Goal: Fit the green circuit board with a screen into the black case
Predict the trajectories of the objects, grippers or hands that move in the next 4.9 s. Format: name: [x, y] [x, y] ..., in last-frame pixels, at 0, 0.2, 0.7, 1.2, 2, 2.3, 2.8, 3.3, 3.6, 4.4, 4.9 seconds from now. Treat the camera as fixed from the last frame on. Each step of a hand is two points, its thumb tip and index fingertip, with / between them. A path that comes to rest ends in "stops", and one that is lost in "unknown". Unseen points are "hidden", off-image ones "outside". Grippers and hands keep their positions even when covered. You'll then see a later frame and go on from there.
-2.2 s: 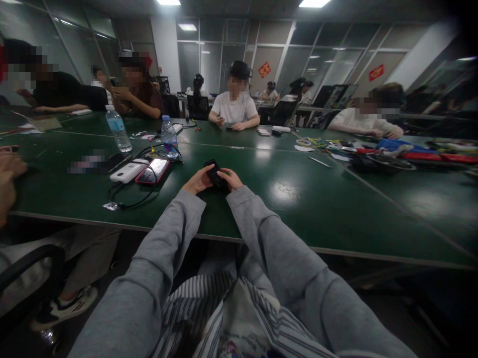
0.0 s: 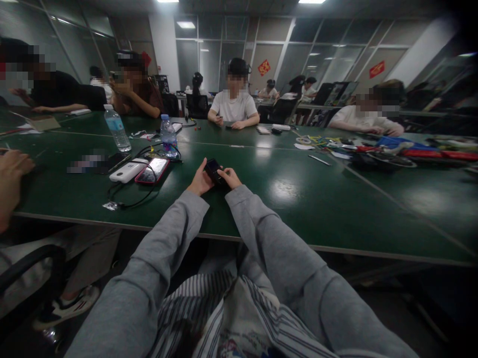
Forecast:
black plastic case: [214, 172] [214, 172] [222, 162] [246, 163] [240, 169] [240, 169] [239, 170] [239, 160] [213, 168] stops
right hand: [217, 169]/[224, 172] [214, 171]/[222, 170] [220, 167]/[229, 154] [245, 168]/[253, 159] [243, 168]/[252, 158] [241, 170]/[250, 161] [238, 175]/[246, 166] [238, 165]/[245, 155] [214, 173]/[218, 161] [208, 179]/[212, 164] [215, 171]/[221, 168]

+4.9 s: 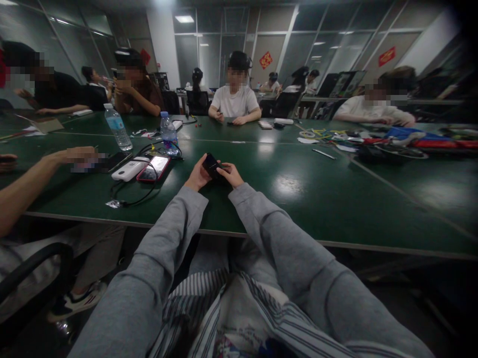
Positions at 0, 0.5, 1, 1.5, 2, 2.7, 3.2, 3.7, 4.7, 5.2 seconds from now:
black plastic case: [213, 167] [217, 168] [222, 166] [223, 166] [218, 169] [217, 168] [217, 167] [239, 156] [235, 167] [235, 167]
left hand: [207, 155]/[216, 158] [211, 156]/[219, 160] [221, 170]/[220, 163] [222, 170]/[221, 163] [211, 157]/[218, 164] [210, 158]/[217, 163] [208, 156]/[216, 163] [206, 155]/[218, 162] [210, 157]/[220, 162] [211, 158]/[219, 164]
right hand: [216, 168]/[222, 165] [217, 168]/[222, 165] [224, 165]/[229, 163] [223, 166]/[228, 164] [220, 170]/[222, 166] [214, 175]/[220, 164] [216, 175]/[221, 159] [238, 161]/[245, 151] [228, 169]/[226, 161] [223, 170]/[221, 166]

